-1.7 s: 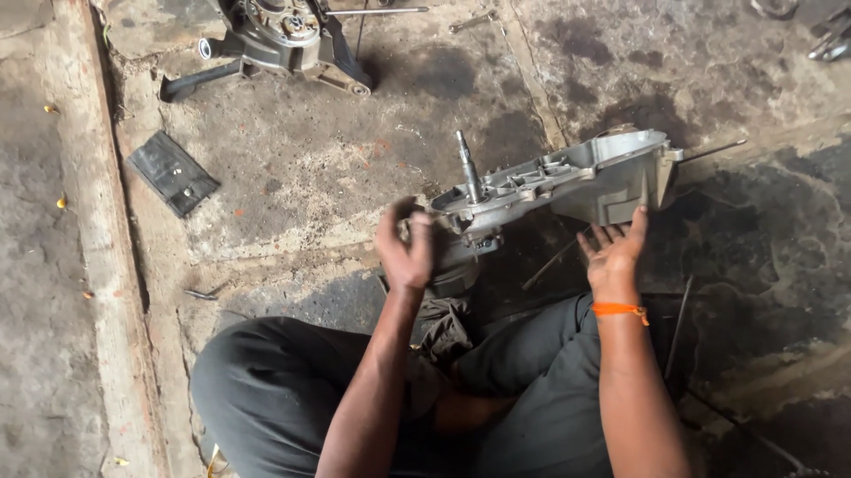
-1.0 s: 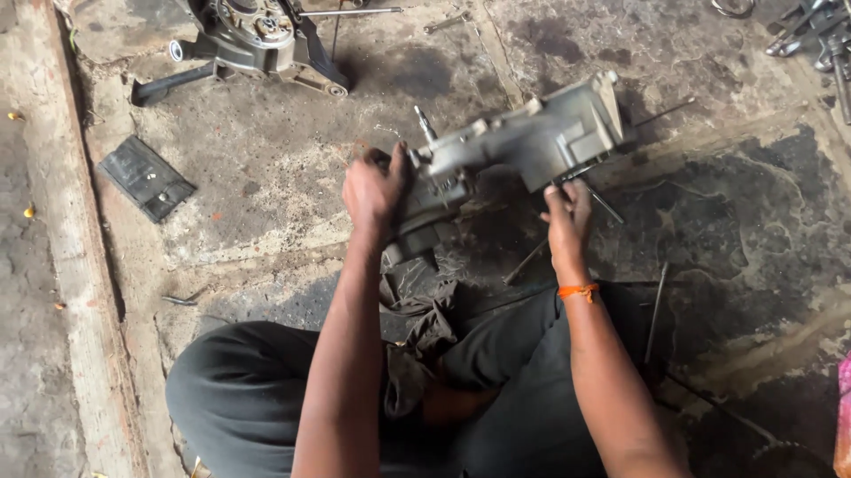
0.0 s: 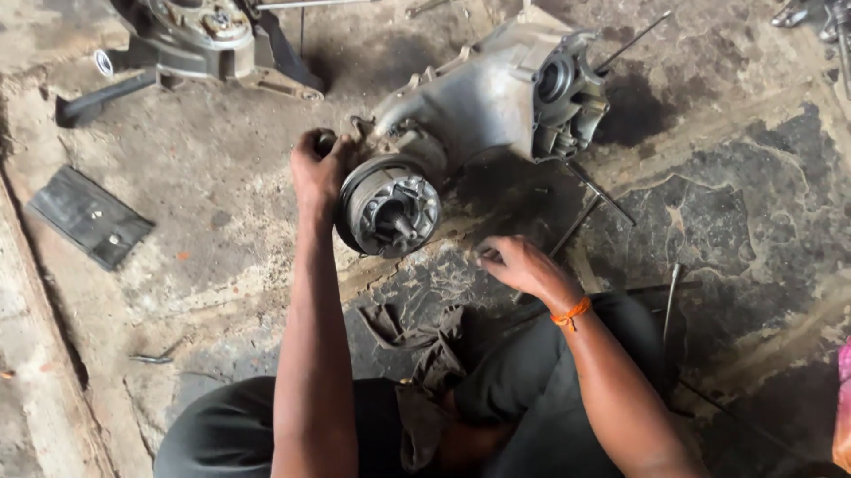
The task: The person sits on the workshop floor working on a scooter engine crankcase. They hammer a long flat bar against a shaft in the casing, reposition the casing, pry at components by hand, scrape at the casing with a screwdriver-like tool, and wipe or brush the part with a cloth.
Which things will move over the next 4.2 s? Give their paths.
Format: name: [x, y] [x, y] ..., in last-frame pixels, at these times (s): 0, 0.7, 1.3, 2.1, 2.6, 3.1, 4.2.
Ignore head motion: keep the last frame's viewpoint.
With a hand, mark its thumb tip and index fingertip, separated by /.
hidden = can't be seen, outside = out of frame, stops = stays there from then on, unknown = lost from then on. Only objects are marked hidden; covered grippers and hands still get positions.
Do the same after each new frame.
silver scooter engine crankcase: [468, 119] [494, 142] stops
dirty grey-brown rag: [425, 352] [396, 353] [452, 290] [400, 324] [481, 273] [410, 278] [394, 321]
left hand: [348, 141]/[333, 137] [331, 154]/[298, 139] [430, 341]/[431, 325] [402, 317]/[422, 290] [521, 327]/[480, 275] [422, 258]/[428, 257] [404, 225]/[346, 206]
right hand: [481, 262]/[481, 252] [415, 356]/[410, 321] [508, 278]/[491, 253] [437, 336]/[424, 308] [500, 244]/[487, 251] [451, 291]/[447, 239] [623, 122]/[607, 124]

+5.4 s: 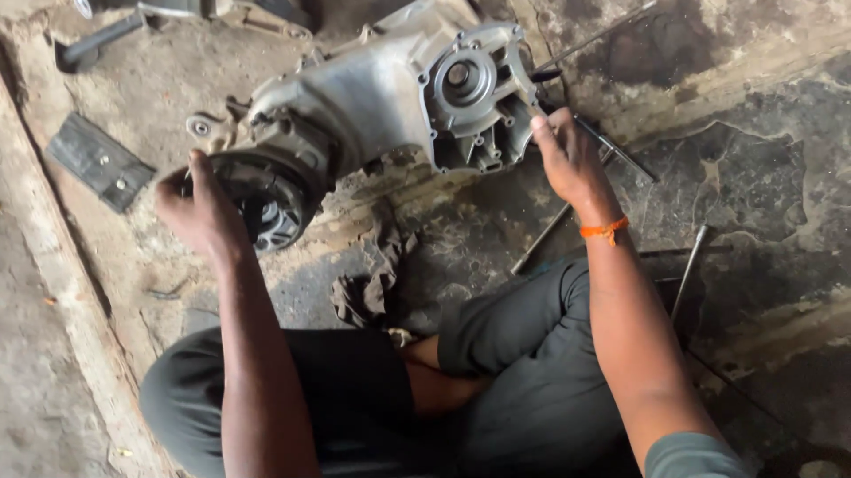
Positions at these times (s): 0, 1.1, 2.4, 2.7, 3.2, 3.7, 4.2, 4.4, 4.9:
silver scooter engine crankcase: [366, 113] [356, 152] [349, 135] stops
long flat blade with green marking: hidden hidden hidden hidden hidden [631, 223] [628, 232] [626, 235] [438, 202]
green-handled screwdriver: hidden hidden [652, 263] [659, 247] [657, 252] [641, 247] [622, 241] stops
left hand: [189, 154]/[193, 169] [244, 191]/[214, 184] [259, 178]/[217, 168] [255, 178]/[213, 168] [256, 180]/[207, 166] [264, 182]/[206, 162] [261, 187]/[202, 167] [283, 182]/[225, 158] [377, 264]/[370, 254]
right hand: [538, 122]/[547, 132] [665, 311]/[649, 295] [709, 228]/[704, 218] [703, 227]/[700, 217] [679, 209]/[677, 200] [649, 178]/[650, 169] [588, 229]/[596, 218] [595, 212]/[600, 202] [437, 200]/[422, 193]

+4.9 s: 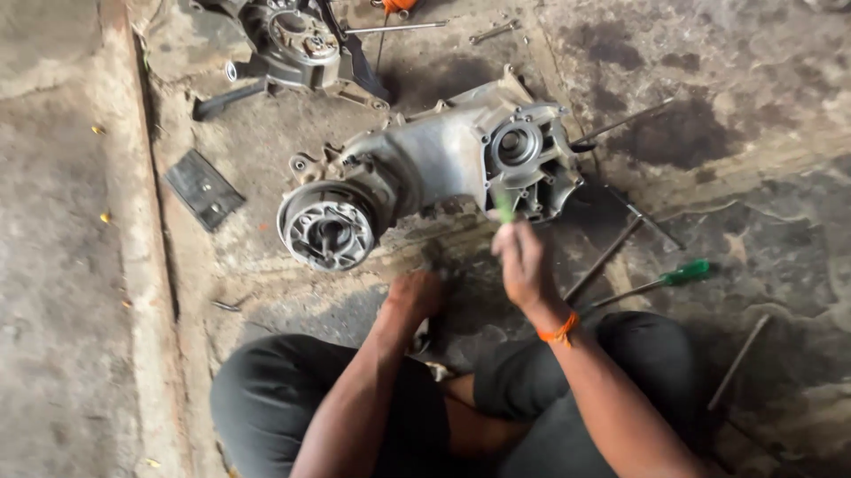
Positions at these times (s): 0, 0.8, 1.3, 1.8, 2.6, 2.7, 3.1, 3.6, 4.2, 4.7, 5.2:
dirty grey-brown rag: [428, 295] [397, 223] [444, 327] stops
long flat blade with green marking: [511, 232] [491, 248] [554, 179] [543, 153] [526, 171] [531, 169] [554, 146] [582, 162] [712, 156] [656, 200] [618, 197]
left hand: [439, 291]/[433, 282] [370, 193]/[372, 194] [449, 254]/[439, 240] [407, 189]/[365, 150] [409, 195]/[368, 151] [409, 194]/[367, 150] [407, 192]/[365, 148] [407, 191]/[368, 146] [400, 187]/[364, 144] [390, 181]/[358, 157] [381, 176]/[356, 157]
right hand: [510, 229]/[496, 224] [486, 247]/[486, 248] [570, 143]/[584, 120] [525, 158]/[529, 137] [520, 175]/[532, 141] [526, 166]/[540, 131] [548, 150]/[558, 124] [587, 145]/[598, 125] [659, 134]/[657, 125] [566, 186]/[560, 179] [546, 215]/[540, 214]

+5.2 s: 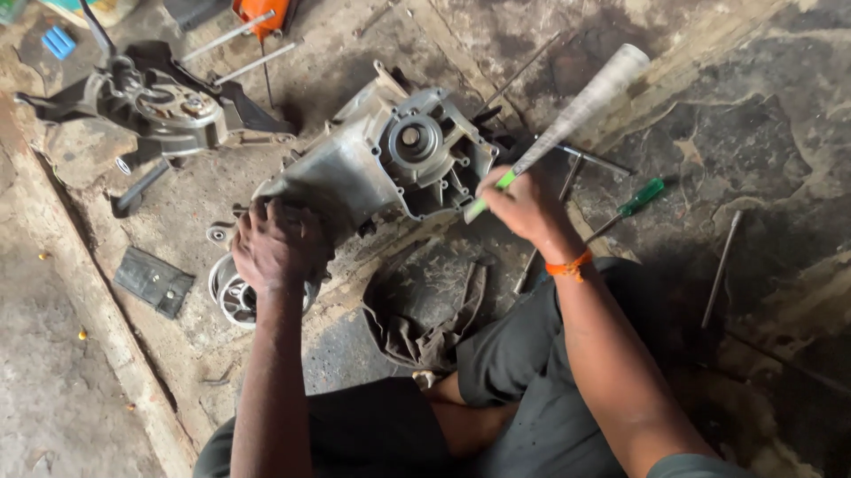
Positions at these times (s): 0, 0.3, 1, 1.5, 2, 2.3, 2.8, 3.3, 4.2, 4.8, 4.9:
long flat blade with green marking: [552, 137] [558, 154] [545, 167] [573, 178] [575, 172] [529, 160] [530, 110] [519, 111] [508, 171] [490, 160] [486, 160]
right hand: [482, 186]/[479, 185] [487, 184]/[484, 186] [498, 179]/[496, 184] [494, 185]/[490, 181] [492, 180]/[488, 173] [479, 172]/[473, 163] [476, 172]/[480, 172] [480, 167]/[482, 173] [474, 155]/[474, 156] [467, 148]/[472, 171] [464, 146]/[472, 166]

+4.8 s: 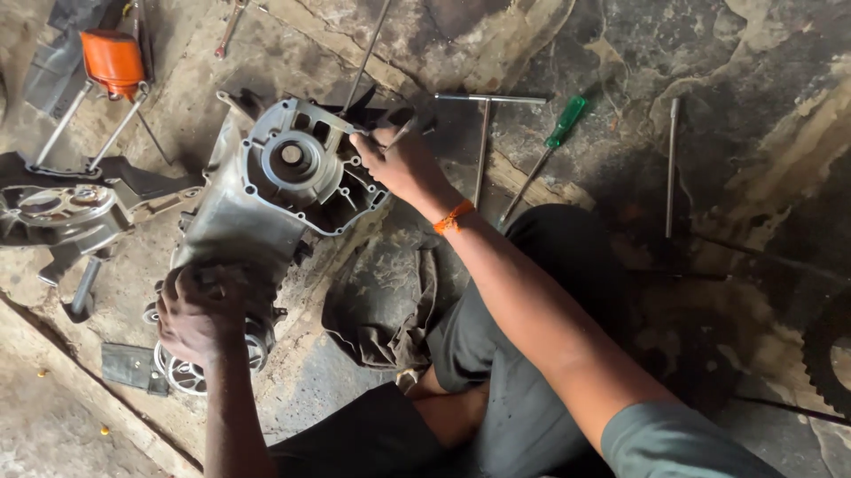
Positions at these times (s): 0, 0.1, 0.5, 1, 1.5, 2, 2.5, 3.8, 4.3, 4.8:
long flat blade with green marking: [388, 141] [384, 142] [399, 131] [377, 136] [360, 130] [401, 89] [375, 88] [363, 127] [372, 122] [350, 99]
right hand: [354, 139]/[375, 158] [351, 139]/[374, 153] [358, 128]/[368, 159] [348, 137]/[376, 166] [339, 150]/[357, 153] [373, 115]/[376, 139] [356, 128]/[371, 161] [359, 145]/[366, 161] [357, 147]/[362, 158] [360, 145]/[374, 153]

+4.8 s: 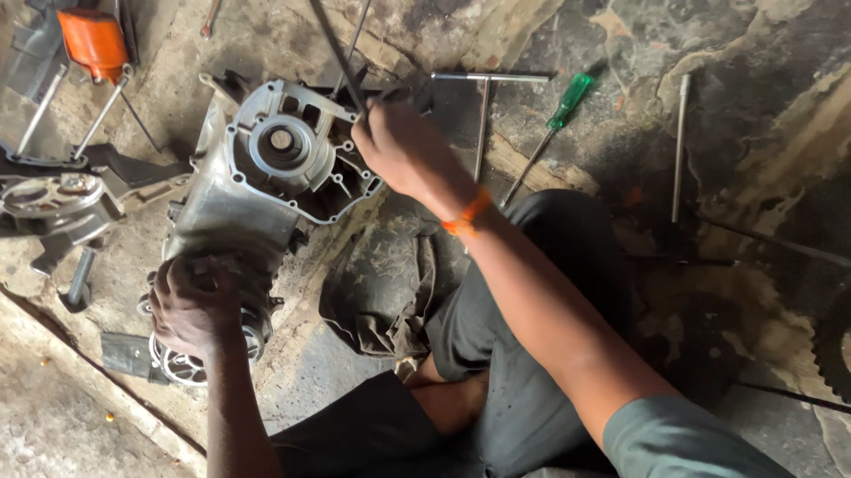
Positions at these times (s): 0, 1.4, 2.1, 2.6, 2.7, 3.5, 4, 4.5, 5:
long flat blade with green marking: [346, 69] [366, 102] [365, 130] [367, 130] [374, 128] [378, 124] [372, 123] [388, 99] [360, 108]
right hand: [358, 121]/[374, 129] [354, 120]/[364, 135] [364, 134]/[361, 133] [360, 138]/[357, 138] [363, 139]/[358, 139] [357, 140]/[367, 144] [352, 137]/[360, 140] [358, 122]/[369, 136] [345, 129]/[361, 139]

